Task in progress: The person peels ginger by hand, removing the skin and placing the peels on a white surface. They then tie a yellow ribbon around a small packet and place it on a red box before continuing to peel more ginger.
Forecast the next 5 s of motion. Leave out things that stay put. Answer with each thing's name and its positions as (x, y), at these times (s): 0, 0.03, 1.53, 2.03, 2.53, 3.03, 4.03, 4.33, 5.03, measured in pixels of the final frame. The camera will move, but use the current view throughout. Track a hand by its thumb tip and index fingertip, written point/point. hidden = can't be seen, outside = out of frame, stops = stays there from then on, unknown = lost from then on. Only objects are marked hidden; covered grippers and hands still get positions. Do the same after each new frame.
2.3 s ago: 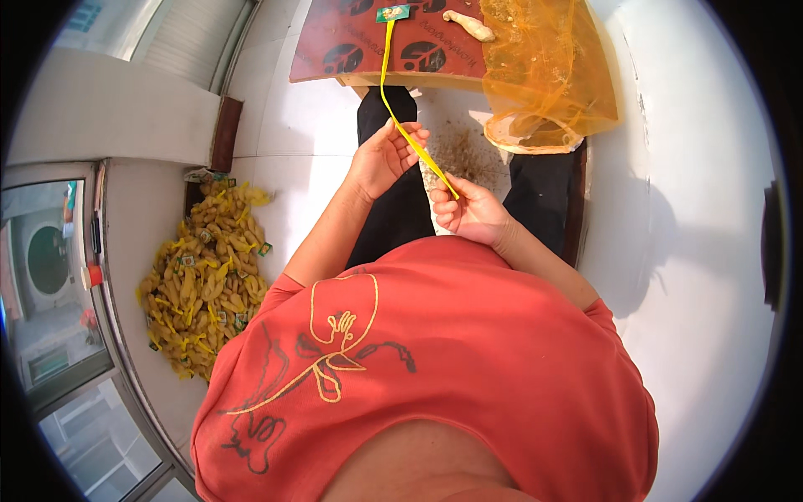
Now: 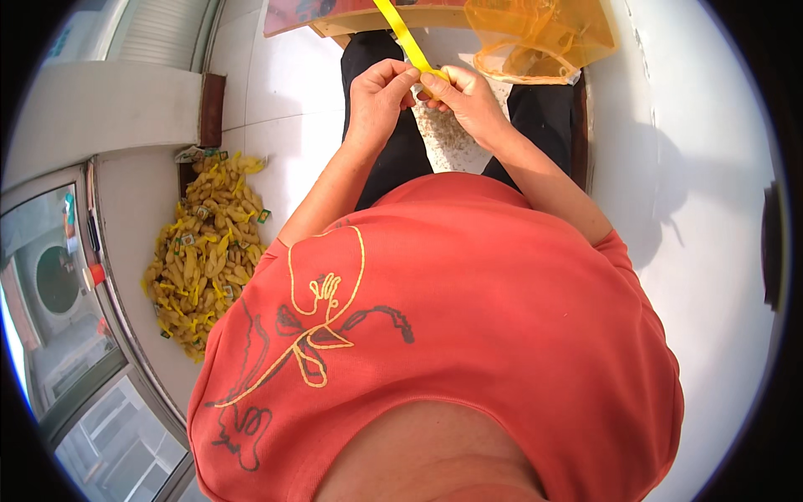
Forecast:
yellow mesh bag with green label: (414, 53) (413, 52) (396, 30) (389, 30) (409, 26) (399, 31) (409, 24) (404, 31) (417, 31)
left hand: (412, 73)/(420, 78) (406, 69)/(416, 75) (406, 40)/(405, 43) (371, 30)/(380, 26) (394, 30)/(394, 33) (381, 24)/(383, 27) (388, 21)/(390, 24) (378, 16)/(385, 16) (404, 21)/(404, 23)
right hand: (426, 77)/(426, 91) (425, 79)/(426, 92) (431, 18)/(426, 26) (408, 39)/(411, 34) (432, 12)/(419, 8) (414, 26)/(416, 22) (425, 17)/(422, 14) (422, 10)/(411, 8) (431, 8)/(419, 5)

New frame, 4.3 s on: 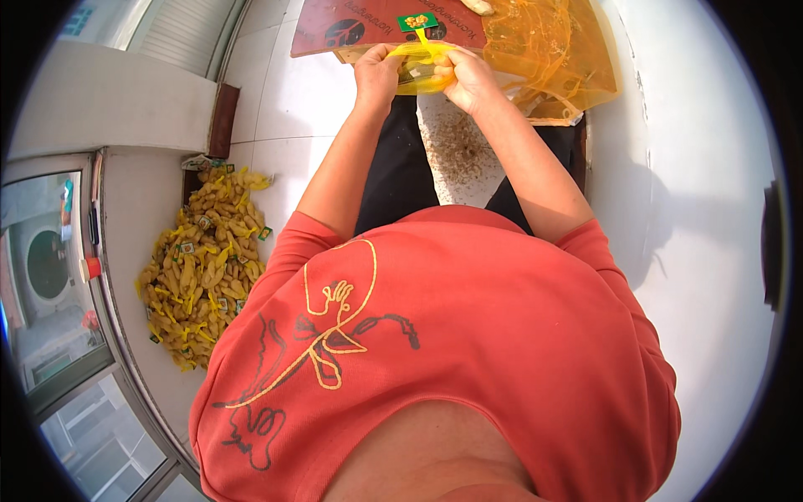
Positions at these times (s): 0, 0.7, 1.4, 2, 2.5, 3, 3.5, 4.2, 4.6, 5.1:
yellow mesh bag with green label: (423, 68) (435, 69) (441, 82) (439, 86) (447, 82) (432, 86) (442, 95) (439, 87) (415, 69) (397, 63)
long pale ginger piece: (478, 6) (478, 6) (478, 6) (478, 6) (478, 6) (478, 6) (478, 6) (478, 6) (478, 6) outside
left hand: (400, 51)/(406, 52) (424, 59)/(424, 60) (420, 66)/(422, 73) (412, 67)/(425, 64) (452, 82)/(450, 81) (417, 72)/(425, 65) (433, 84)/(438, 77) (417, 54)/(444, 59) (402, 47)/(413, 49) (379, 42)/(394, 42)
right hand: (442, 49)/(431, 46) (450, 48)/(439, 44) (456, 69)/(455, 64) (457, 68)/(449, 66) (459, 68)/(452, 66) (443, 83)/(448, 78) (449, 82)/(447, 82) (440, 59)/(427, 62) (439, 33)/(444, 33) (460, 3)/outside

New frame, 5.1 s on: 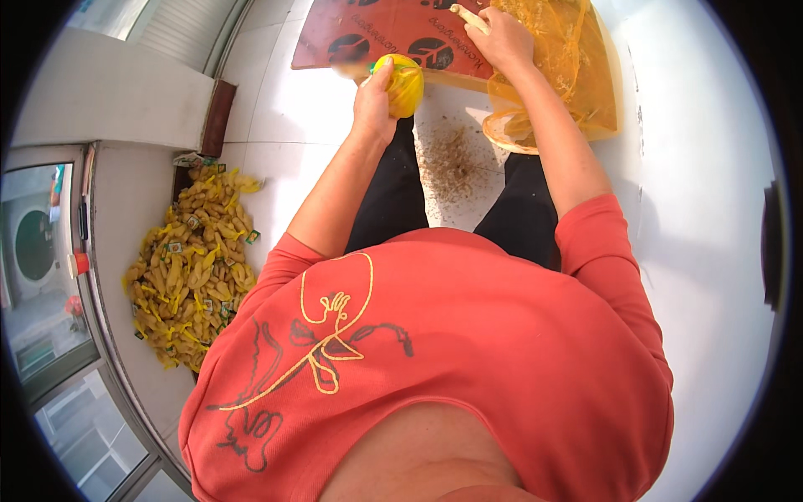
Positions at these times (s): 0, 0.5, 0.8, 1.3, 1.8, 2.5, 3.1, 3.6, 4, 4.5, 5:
yellow mesh bag with green label: (401, 85) (402, 89) (403, 85) (408, 82) (421, 108) (427, 117) (404, 130) (412, 139) (438, 140) (438, 148) (427, 157)
long pale ginger piece: (473, 19) (433, 99) (429, 107) (428, 121) (423, 150) (427, 147) (415, 139) (426, 138) (432, 136) (439, 133) (424, 141)
left hand: (385, 62)/(401, 63) (384, 64)/(409, 68) (387, 66)/(410, 68) (417, 89)/(417, 82) (418, 114)/(425, 100) (419, 109)/(418, 93) (398, 100)/(401, 91) (418, 112)/(425, 90) (443, 156)/(441, 145) (423, 180)/(438, 170) (413, 126)/(425, 124)
right hand: (473, 27)/(485, 22) (429, 109)/(447, 95) (426, 114)/(445, 100) (411, 125)/(440, 108) (441, 120)/(441, 90) (452, 123)/(450, 119) (420, 170)/(427, 164) (426, 148)/(418, 161) (444, 131)/(432, 139) (454, 132)/(437, 132) (435, 141)/(427, 149)

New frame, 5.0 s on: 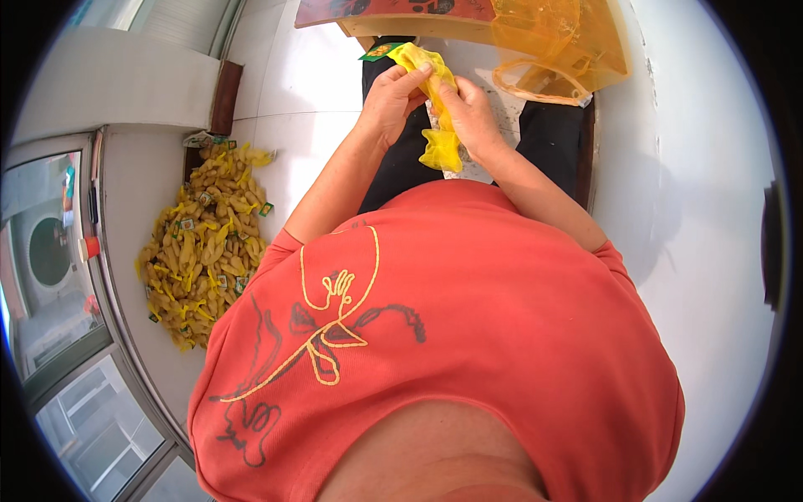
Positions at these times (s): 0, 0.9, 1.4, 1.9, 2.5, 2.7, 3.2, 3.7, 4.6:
yellow mesh bag with green label: (435, 95) (424, 112) (425, 118) (416, 121) (411, 133) (413, 130) (421, 126) (424, 86) (390, 7)
long pale ginger piece: (430, 77) (416, 105) (416, 111) (410, 116) (407, 128) (409, 126) (416, 121) (419, 82) hidden
left hand: (417, 64)/(430, 66) (386, 65)/(408, 75) (393, 67)/(407, 80) (383, 68)/(390, 86) (399, 79)/(401, 98) (384, 74)/(397, 90) (386, 75)/(414, 87) (404, 66)/(420, 66) outside
right hand: (442, 78)/(435, 89) (436, 101)/(442, 117) (441, 104)/(453, 120) (432, 121)/(437, 129) (421, 159)/(443, 164) (425, 146)/(444, 161) (434, 136)/(444, 152) (438, 113)/(439, 119) (439, 124)/(444, 130)

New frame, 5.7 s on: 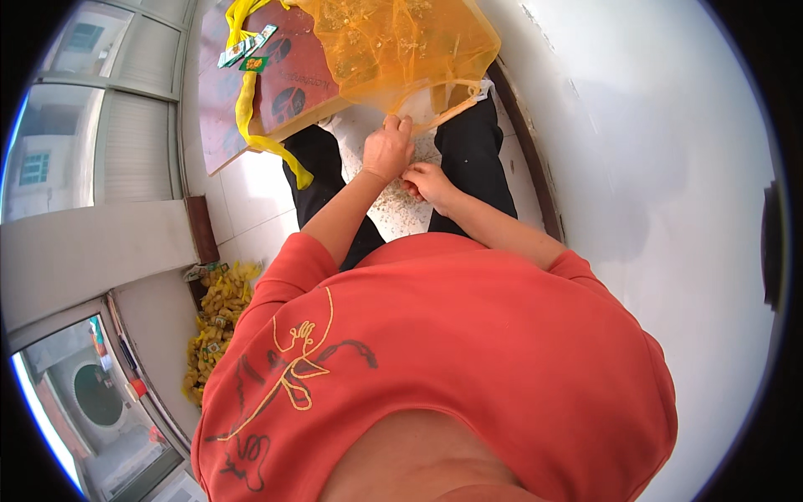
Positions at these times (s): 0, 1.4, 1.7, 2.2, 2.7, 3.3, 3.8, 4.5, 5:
large orange mesh sack: (401, 53) (348, 40) (339, 13) (363, 9) (380, 30) (390, 37) stops
stubby knobby ginger piece: hidden hidden hidden hidden (388, 57) (429, 158) (422, 167) (406, 174) (398, 180)
left hand: (408, 147)/(405, 127) (413, 168)/(405, 171) (378, 130)/(372, 132) (388, 120)/(384, 121) (375, 129)/(372, 135) (357, 155)/(357, 154) (233, 152)/(236, 133) unknown
right hand: (400, 175)/(400, 183) (371, 20)/(371, 13) outside outside (396, 66)/(405, 50) (437, 161)/(438, 156) (442, 156)/(429, 168) (424, 163)/(414, 176) (417, 170)/(411, 184)

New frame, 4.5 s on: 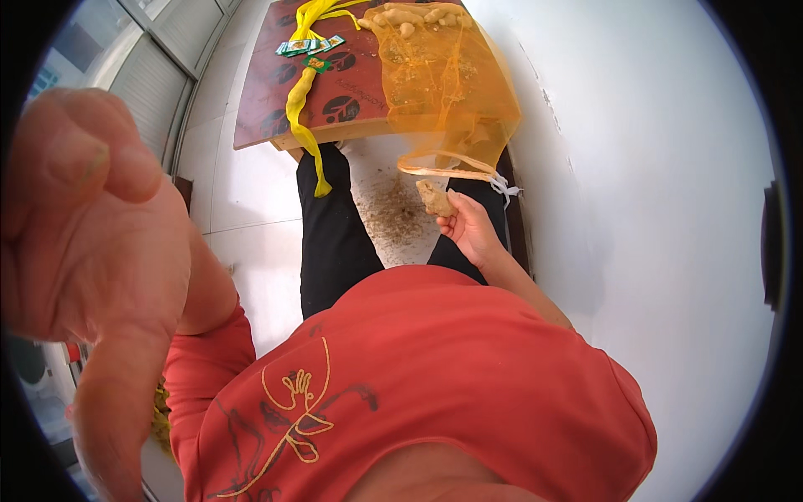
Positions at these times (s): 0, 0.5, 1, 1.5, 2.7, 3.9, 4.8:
stubby knobby ginger piece: (434, 198) (424, 203) (423, 207) (425, 210) (412, 198) (403, 166) (413, 163)
right hand: (453, 191)/(441, 202) (443, 198)/(434, 209) (441, 198)/(433, 212) (443, 187)/(427, 191) (428, 190)/(421, 202) (408, 180)/(415, 165) (419, 176)/(426, 163)

